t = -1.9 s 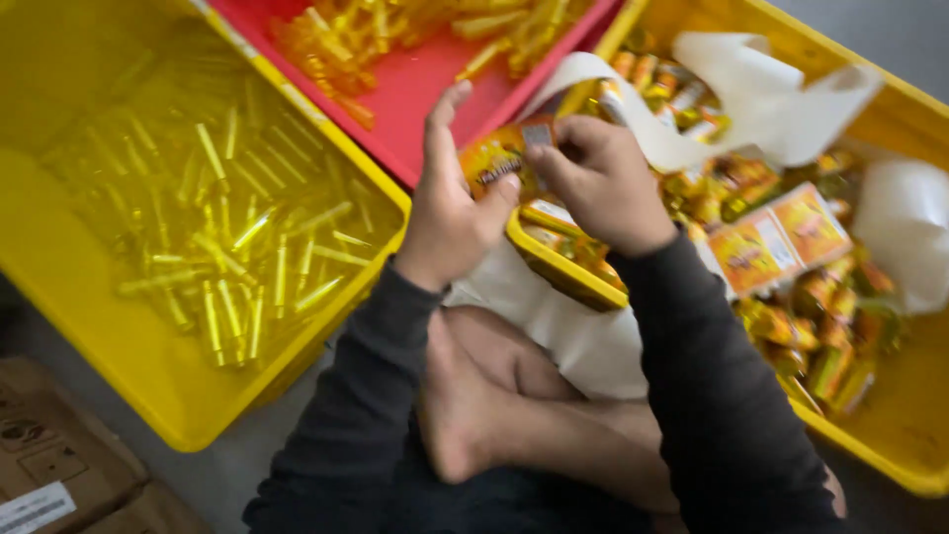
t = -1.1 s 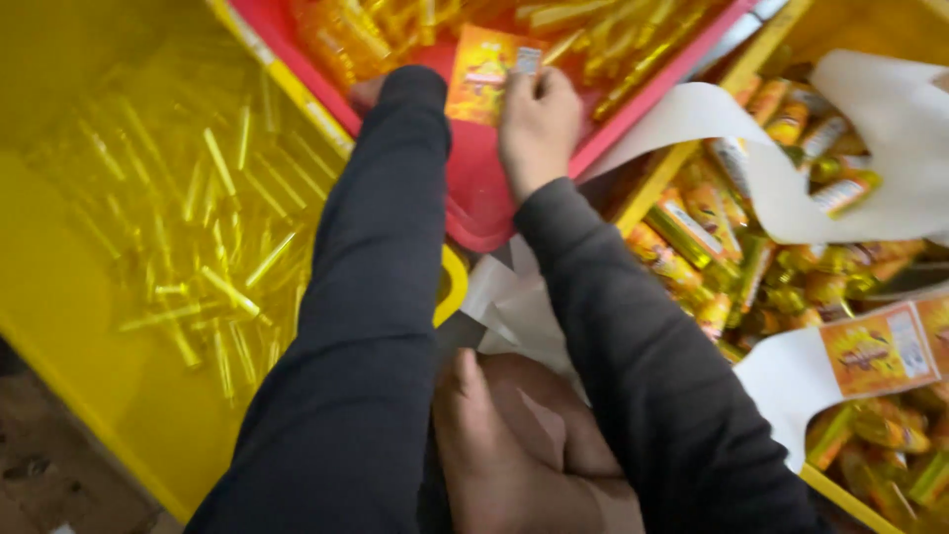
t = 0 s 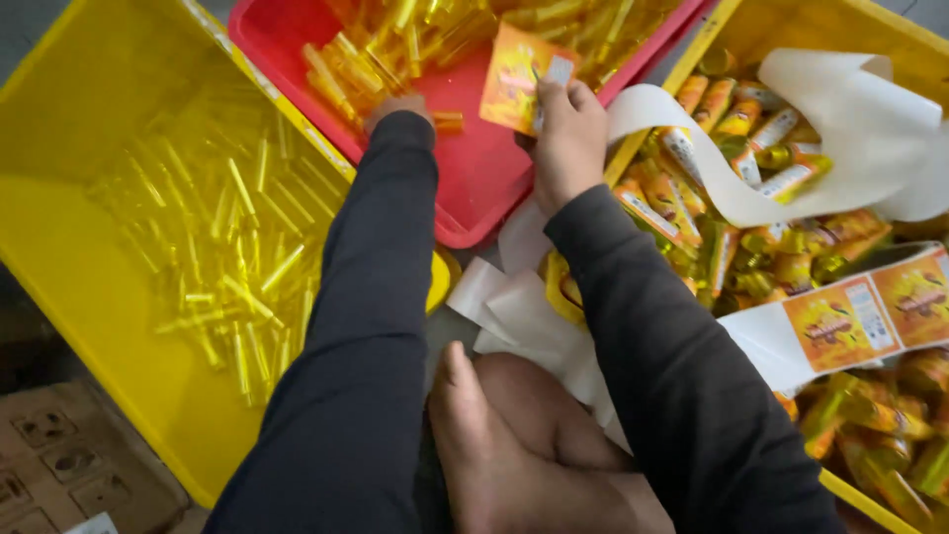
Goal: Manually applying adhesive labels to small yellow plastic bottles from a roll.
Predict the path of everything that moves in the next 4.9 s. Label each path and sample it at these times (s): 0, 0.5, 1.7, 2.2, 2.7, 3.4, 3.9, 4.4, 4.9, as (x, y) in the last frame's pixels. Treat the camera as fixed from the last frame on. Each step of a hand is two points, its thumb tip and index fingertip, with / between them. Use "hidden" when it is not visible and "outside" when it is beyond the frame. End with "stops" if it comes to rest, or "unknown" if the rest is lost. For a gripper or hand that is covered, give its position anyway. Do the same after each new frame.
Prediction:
orange Passion label: (526, 82) (491, 86) (854, 342) (831, 327) (821, 328) (817, 332) (818, 333) (825, 338) (829, 342)
small yellow plastic bottle: (433, 122) hidden (799, 283) (768, 283) (773, 287) (789, 294) (797, 298) (806, 312) (796, 313)
left hand: (420, 113)/(415, 99) (429, 88)/(426, 73) (790, 326)/(786, 252) (777, 303)/(771, 251) (770, 297)/(781, 257) (786, 304)/(808, 268) (794, 314)/(815, 274) (823, 366)/(836, 299) (813, 400)/(816, 298)
right hand: (545, 74)/(536, 88) (512, 79)/(504, 91) (869, 344)/(876, 324) (847, 328)/(853, 320) (841, 327)/(842, 323) (828, 333)/(835, 322) (823, 332)/(830, 321) (870, 326)/(835, 338) (887, 323)/(838, 339)

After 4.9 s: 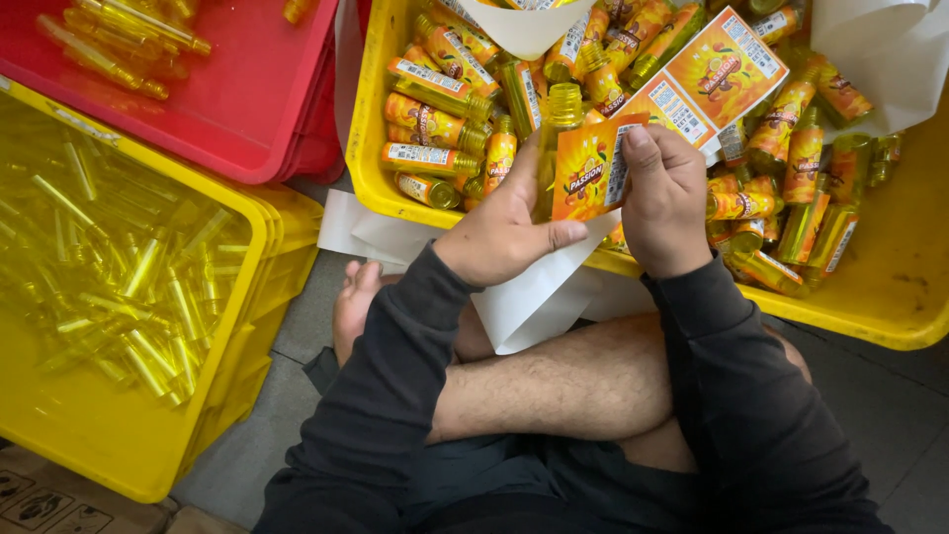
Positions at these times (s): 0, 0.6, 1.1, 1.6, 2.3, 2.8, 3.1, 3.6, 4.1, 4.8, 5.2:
orange Passion label: (596, 168) (575, 165) (586, 170) (580, 166) (801, 70) hidden hidden hidden hidden hidden hidden
small yellow plastic bottle: (558, 148) (547, 150) (582, 159) (573, 152) (798, 52) (818, 37) stops
orange Passion label: (661, 114) (661, 114) (661, 114) (661, 114) (661, 114) (687, 133) (635, 181) (629, 178) (646, 151) stops
orange Passion label: (724, 68) (724, 68) (724, 68) (724, 68) (724, 68) (757, 66) (715, 98) (729, 76) (727, 73) (724, 77) (719, 76)
white label backing strip: (560, 260) (560, 260) (560, 260) (560, 260) (582, 192) (622, 208) (571, 258) (571, 264) (576, 246) (577, 245) (568, 252)
left hand: (582, 229)/(570, 126) (550, 171)/(571, 121) (579, 211)/(579, 147) (568, 192)/(572, 143) (563, 201)/(544, 116) (586, 240)/(585, 137) (561, 184)/(575, 150) (575, 233)/(582, 148) (575, 242)/(597, 159) (571, 239)/(593, 158) (566, 226)/(585, 150)
right hand: (643, 130)/(616, 163) (622, 138)/(606, 155) (621, 139)/(607, 160) (595, 154)/(597, 161) (762, 111)/(819, 89) (697, 122)/(739, 83) (650, 181)/(671, 142) (597, 227)/(615, 195) (600, 209)/(598, 206) (601, 202)/(599, 206) (593, 216)/(596, 196)

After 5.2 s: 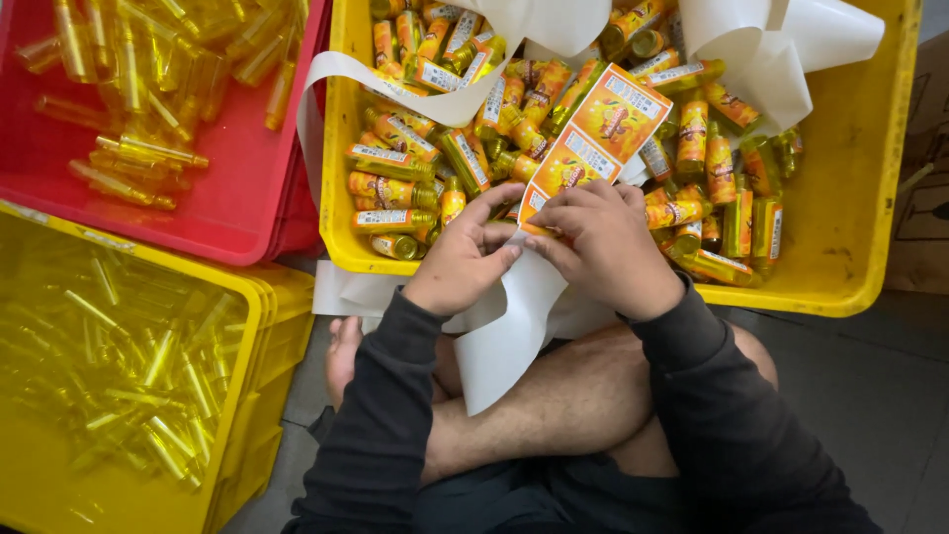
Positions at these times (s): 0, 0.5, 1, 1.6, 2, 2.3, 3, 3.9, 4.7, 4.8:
orange Passion label: (564, 181) (565, 181) (570, 181) (526, 199) (118, 250) (161, 67) (180, 63) (603, 141) (577, 166) (585, 166)
small yellow plastic bottle: hidden hidden hidden hidden hidden hidden (198, 92) (500, 197) (489, 165) (492, 162)
orange Passion label: (618, 114) (617, 114) (615, 115) (596, 137) (585, 150) stops
white label backing strip: (526, 279) (520, 282) (537, 252) (559, 237) (533, 213) stops
left hand: (514, 255)/(519, 189) (513, 258)/(519, 187) (509, 256)/(518, 186) (506, 307)/(453, 218) (179, 270)/(72, 212) (224, 133)/(194, 106) (220, 114)/(194, 94) (486, 192)/(488, 157) (489, 182)/(476, 130) (484, 180)/(475, 129)
right hand: (533, 242)/(535, 225) (529, 237)/(529, 222) (573, 202)/(561, 200) (584, 220)/(581, 213) (216, 212)/(215, 205) (214, 58)/(206, 60) (208, 62)/(219, 56) (616, 152)/(610, 120) (603, 171)/(596, 157) (607, 177)/(599, 159)

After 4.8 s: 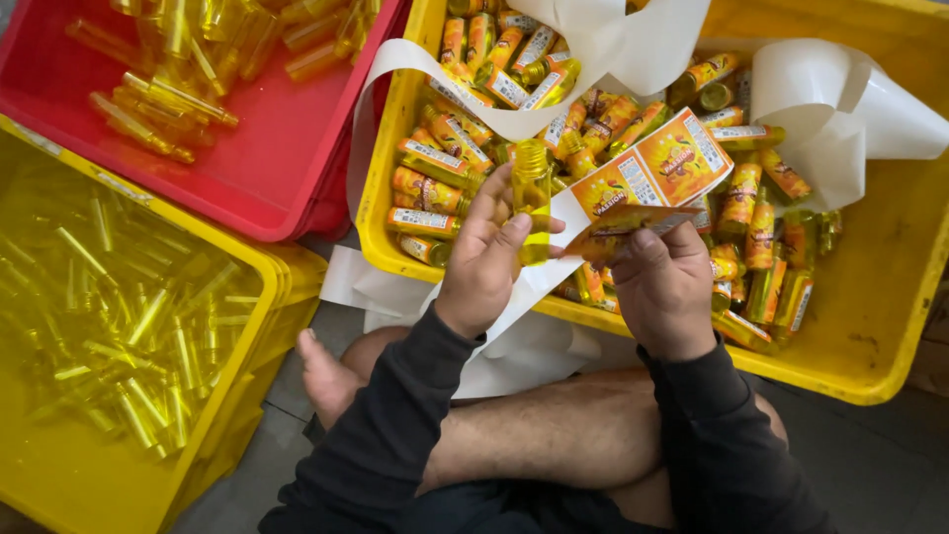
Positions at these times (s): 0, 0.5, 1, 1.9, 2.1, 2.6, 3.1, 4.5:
orange Passion label: (630, 227) (620, 241) (603, 249) (596, 250) (595, 251) (598, 254) (594, 257) (592, 242)
small yellow plastic bottle: (531, 200) (542, 207) (549, 210) (559, 218) (559, 219) (568, 233) (561, 238) (557, 229)
left hand: (520, 218)/(518, 162) (527, 229)/(540, 183) (524, 235)/(548, 187) (545, 249)/(565, 193) (554, 253)/(569, 194) (588, 305)/(583, 201) (561, 260)/(579, 213) (568, 248)/(560, 221)
right hand: (643, 235)/(638, 216) (630, 243)/(630, 229) (601, 251)/(609, 237) (599, 253)/(604, 234) (596, 255)/(600, 238) (631, 233)/(610, 259) (635, 233)/(614, 254) (631, 227)/(620, 253)

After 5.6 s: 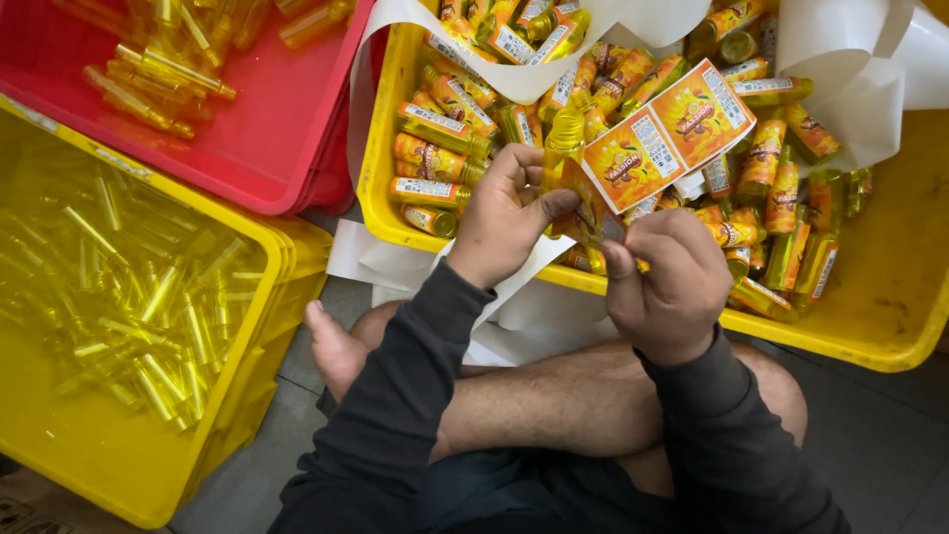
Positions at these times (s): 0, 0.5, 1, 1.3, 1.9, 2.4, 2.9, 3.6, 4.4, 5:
orange Passion label: (586, 212) (599, 235) (597, 233) (588, 225) (586, 211) (568, 225) (803, 114) (782, 109) stops
small yellow plastic bottle: (564, 172) (579, 220) (586, 219) (583, 214) (580, 202) (557, 220) (806, 107) (785, 103) stops
white label backing strip: (534, 260) (534, 260) (534, 260) (534, 260) (534, 260) (534, 260) (565, 178) (569, 217) (562, 243) (585, 235)
left hand: (569, 195)/(556, 165) (572, 250)/(578, 214) (575, 250)/(592, 212) (567, 237)/(583, 196) (561, 212)/(573, 181) (554, 232)/(579, 214) (590, 189)/(576, 116) (578, 246)/(564, 151) (567, 195)/(559, 162) (574, 212)/(577, 164)
right hand: (601, 236)/(620, 252) (637, 199)/(635, 238) (635, 193)/(634, 231) (625, 190)/(619, 227) (612, 186)/(607, 207) (553, 251)/(571, 201) (776, 134)/(851, 102) (673, 156)/(693, 114) (583, 216)/(588, 185) (617, 193)/(601, 190)

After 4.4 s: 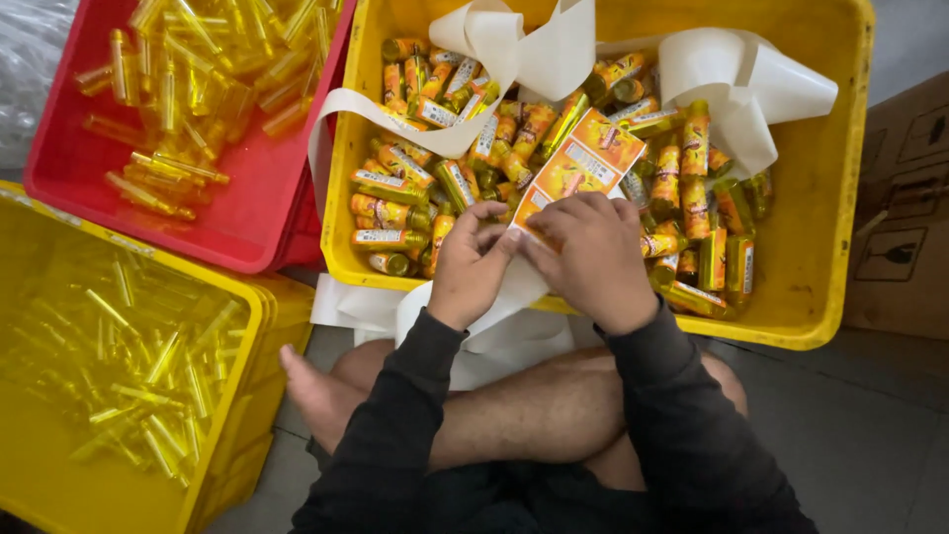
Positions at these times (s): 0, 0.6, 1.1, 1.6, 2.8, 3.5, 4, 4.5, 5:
orange Passion label: (556, 193) (556, 199) (571, 219) (688, 155) (182, 114) (151, 99) (485, 163) (564, 217) (532, 225)
small yellow plastic bottle: hidden hidden hidden hidden hidden hidden (379, 184) (501, 229) (493, 223)
white label backing strip: (516, 279) (537, 271) (546, 254) (542, 226) (495, 240) stops
left hand: (513, 238)/(505, 212) (522, 252)/(519, 212) (518, 255)/(517, 211) (510, 250)/(502, 206) (207, 159)/(172, 129) (261, 122)/(263, 102) (384, 236)/(369, 155) (495, 248)/(491, 205) (488, 240)/(488, 205)
right hand: (527, 254)/(529, 227) (555, 232)/(543, 231) (585, 208)/(573, 209) (745, 164)/(715, 165) (205, 87)/(202, 88) (178, 105)/(178, 70) (501, 184)/(513, 123) (561, 223)/(584, 157) (533, 236)/(552, 169)

